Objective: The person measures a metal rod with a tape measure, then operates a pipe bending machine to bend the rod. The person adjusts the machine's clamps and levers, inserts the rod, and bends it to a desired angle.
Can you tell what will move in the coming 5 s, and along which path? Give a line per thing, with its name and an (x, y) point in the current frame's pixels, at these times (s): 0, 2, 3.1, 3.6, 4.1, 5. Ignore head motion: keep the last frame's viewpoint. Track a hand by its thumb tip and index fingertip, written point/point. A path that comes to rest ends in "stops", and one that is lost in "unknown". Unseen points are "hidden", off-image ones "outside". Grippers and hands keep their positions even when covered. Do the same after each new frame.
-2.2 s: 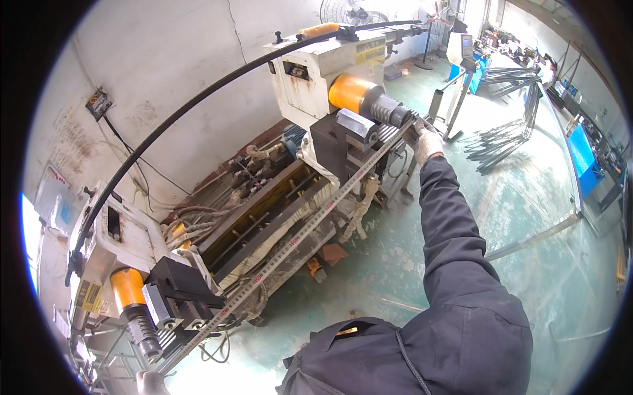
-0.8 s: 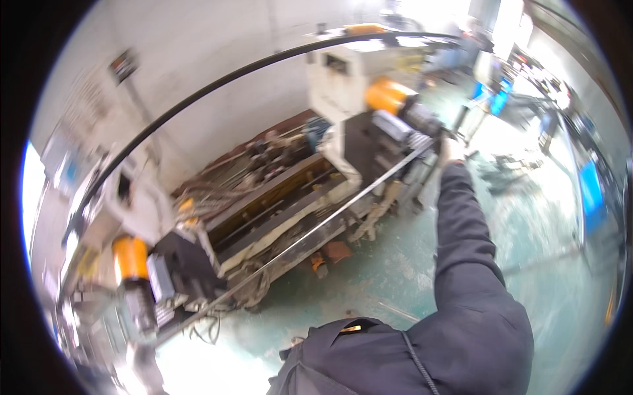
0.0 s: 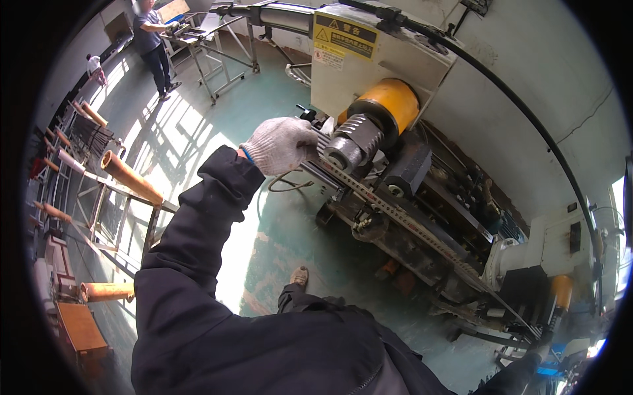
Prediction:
tape measure: (420, 232) (384, 289) hidden hidden hidden hidden
silver adjustable wrench: hidden hidden (380, 7) (380, 7) (387, 19) outside
left hand: (311, 151)/(318, 146) (280, 230)/(277, 223) (308, 120)/(303, 117) (326, 139)/(324, 135) (327, 140)/(327, 136) (329, 135)/(326, 132)
right hand: (549, 330)/(546, 330) (508, 338)/(513, 331) outside outside (405, 18)/(396, 11) outside

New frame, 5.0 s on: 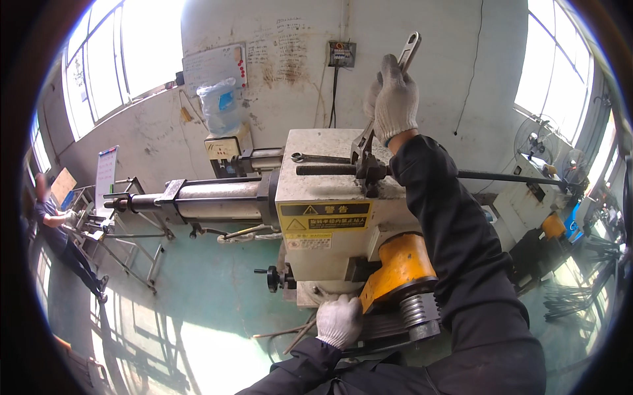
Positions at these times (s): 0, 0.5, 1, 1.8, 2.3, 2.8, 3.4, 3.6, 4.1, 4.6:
silver adjustable wrench: (384, 101) (399, 175) (454, 126) (418, 141) hidden hidden (315, 159) (315, 159) (315, 159) hidden
left hand: (359, 309)/(354, 309) (360, 309)/(356, 309) (361, 310)/(355, 310) (364, 317)/(364, 310) (363, 317)/(360, 314) (363, 316)/(358, 311) (237, 365)/(237, 366) outside (224, 383)/(225, 384) (190, 343)/(191, 346)
right hand: (391, 54)/(390, 80) (425, 140)/(409, 170) (521, 79)/(503, 112) (447, 74)/(441, 96) (336, 38)/(346, 52) (305, 154)/(314, 141) (335, 144)/(354, 141) (340, 140)/(357, 140) (353, 147)/(365, 146) (203, 191)/(213, 181)

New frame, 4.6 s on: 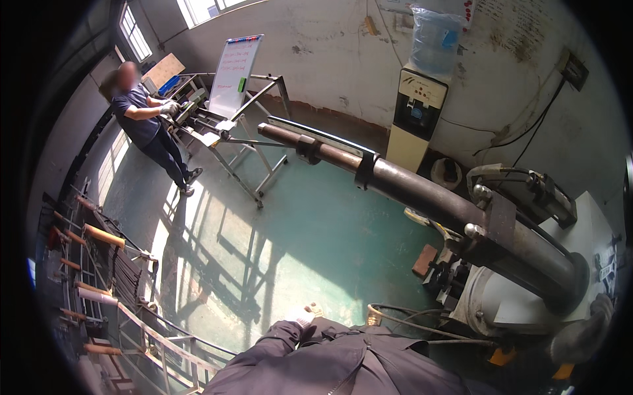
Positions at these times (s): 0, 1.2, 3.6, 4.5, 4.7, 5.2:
dark combination wrench: hidden hidden (446, 174) (476, 261) (476, 261) (455, 258)
left hand: (314, 316)/(311, 316) (277, 173)/(277, 175) (429, 153)/(429, 155) (410, 150)/(406, 150) (423, 155)/(419, 155) (422, 148)/(418, 148)
right hand: (583, 321)/(588, 304) (372, 157)/(391, 170) (436, 173)/(431, 173) (480, 260)/(476, 269) (480, 261)/(476, 268) (445, 250)/(440, 253)

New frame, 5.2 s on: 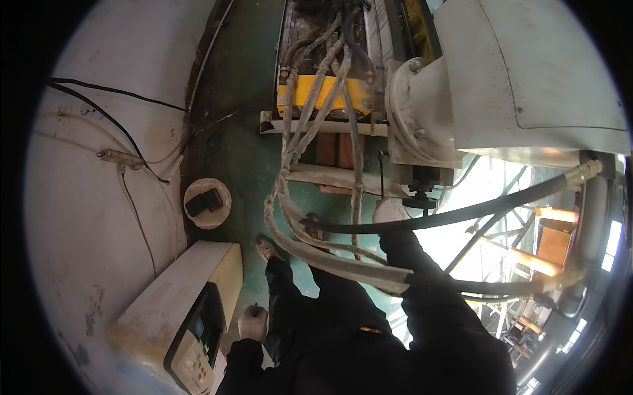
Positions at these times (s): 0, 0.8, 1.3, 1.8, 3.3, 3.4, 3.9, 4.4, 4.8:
dark combination wrench: (382, 180) (399, 162) (383, 179) (407, 175) (401, 165) (400, 164) (383, 179) (405, 174) (400, 164)
left hand: (262, 309)/(260, 309) (271, 302)/(268, 303) (271, 303)/(269, 303) (277, 298)/(274, 299) stops
right hand: (381, 202)/(386, 206) (407, 163)/(412, 168) (383, 199)/(388, 203) (415, 181)/(418, 186) (411, 171)/(416, 176) (409, 170)/(415, 174) (384, 202)/(387, 204) (412, 183)/(416, 187) (407, 169)/(413, 173)

